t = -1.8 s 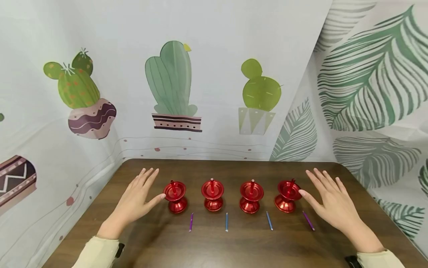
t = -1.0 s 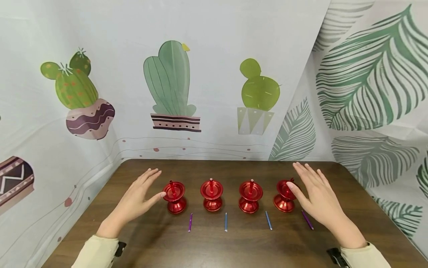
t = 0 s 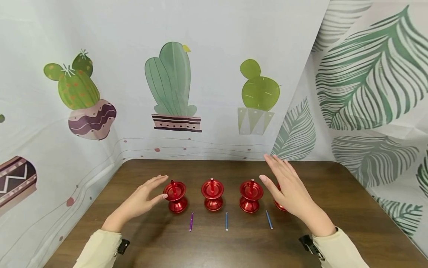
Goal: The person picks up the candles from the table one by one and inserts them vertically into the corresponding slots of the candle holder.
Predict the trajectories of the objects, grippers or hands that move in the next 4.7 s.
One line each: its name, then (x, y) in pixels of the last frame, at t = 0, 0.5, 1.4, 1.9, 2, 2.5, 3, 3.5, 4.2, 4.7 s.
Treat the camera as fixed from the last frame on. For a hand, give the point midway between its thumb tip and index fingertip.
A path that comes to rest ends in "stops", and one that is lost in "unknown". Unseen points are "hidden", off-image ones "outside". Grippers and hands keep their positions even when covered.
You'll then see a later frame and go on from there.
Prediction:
thin purple candle: (191, 222) (191, 222) (191, 222) (191, 222) (191, 222) (191, 222) (191, 222) (190, 222) (185, 211) (180, 190)
right hand: (264, 170) (238, 174) (190, 199) (187, 210) (188, 214) (189, 217) (191, 225) (193, 220) (188, 213) (181, 193)

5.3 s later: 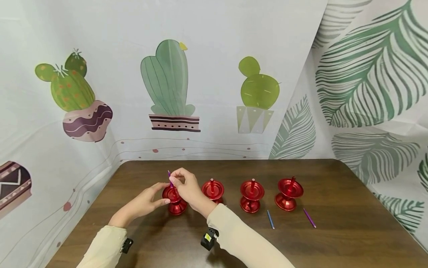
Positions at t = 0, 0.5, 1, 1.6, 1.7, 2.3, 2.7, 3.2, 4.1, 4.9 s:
left hand: (170, 193) (171, 194) (170, 194) (170, 194) (170, 193) (166, 184) (166, 174) (182, 172) (207, 185) (211, 191)
right hand: (170, 178) (171, 176) (168, 181) (167, 181) (168, 181) (171, 177) (180, 175) (202, 174) (221, 196) (224, 212)

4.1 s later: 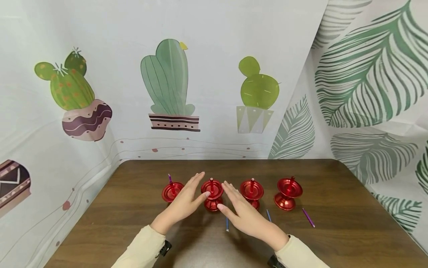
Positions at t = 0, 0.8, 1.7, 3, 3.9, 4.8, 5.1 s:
thin blue candle: (227, 222) (227, 222) (226, 218) (218, 183) (211, 174) stops
right hand: (221, 196) (224, 212) (226, 221) (221, 188) (212, 177) (214, 173) (223, 173)

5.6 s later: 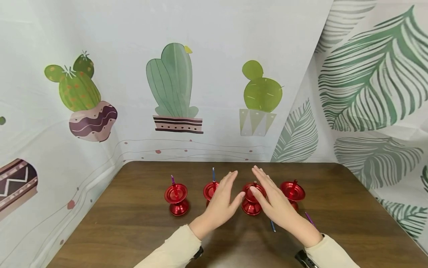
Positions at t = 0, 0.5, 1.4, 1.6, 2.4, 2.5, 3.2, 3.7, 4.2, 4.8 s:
thin blue candle: (273, 225) (273, 225) (273, 225) (271, 222) (267, 216) (268, 209) (254, 174) (254, 176) stops
left hand: (241, 183) (250, 190) stops
right hand: (252, 181) (262, 200) (270, 226) (269, 225) (274, 218) (273, 212) (255, 178) (256, 181) (256, 182) (263, 184)

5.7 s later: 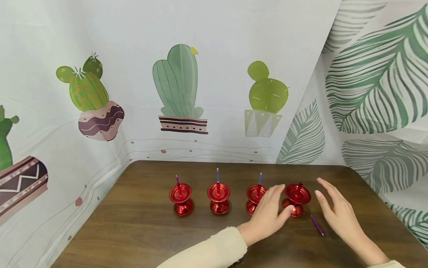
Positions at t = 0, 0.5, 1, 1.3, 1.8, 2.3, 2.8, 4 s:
thin purple candle: (317, 226) (317, 226) (317, 226) (317, 224) (314, 226) (322, 203) (312, 179) (301, 181)
left hand: (290, 196) (297, 195) stops
right hand: (319, 186) (316, 205) (316, 222) (315, 226) (321, 229) (327, 206) (311, 182) (302, 180)

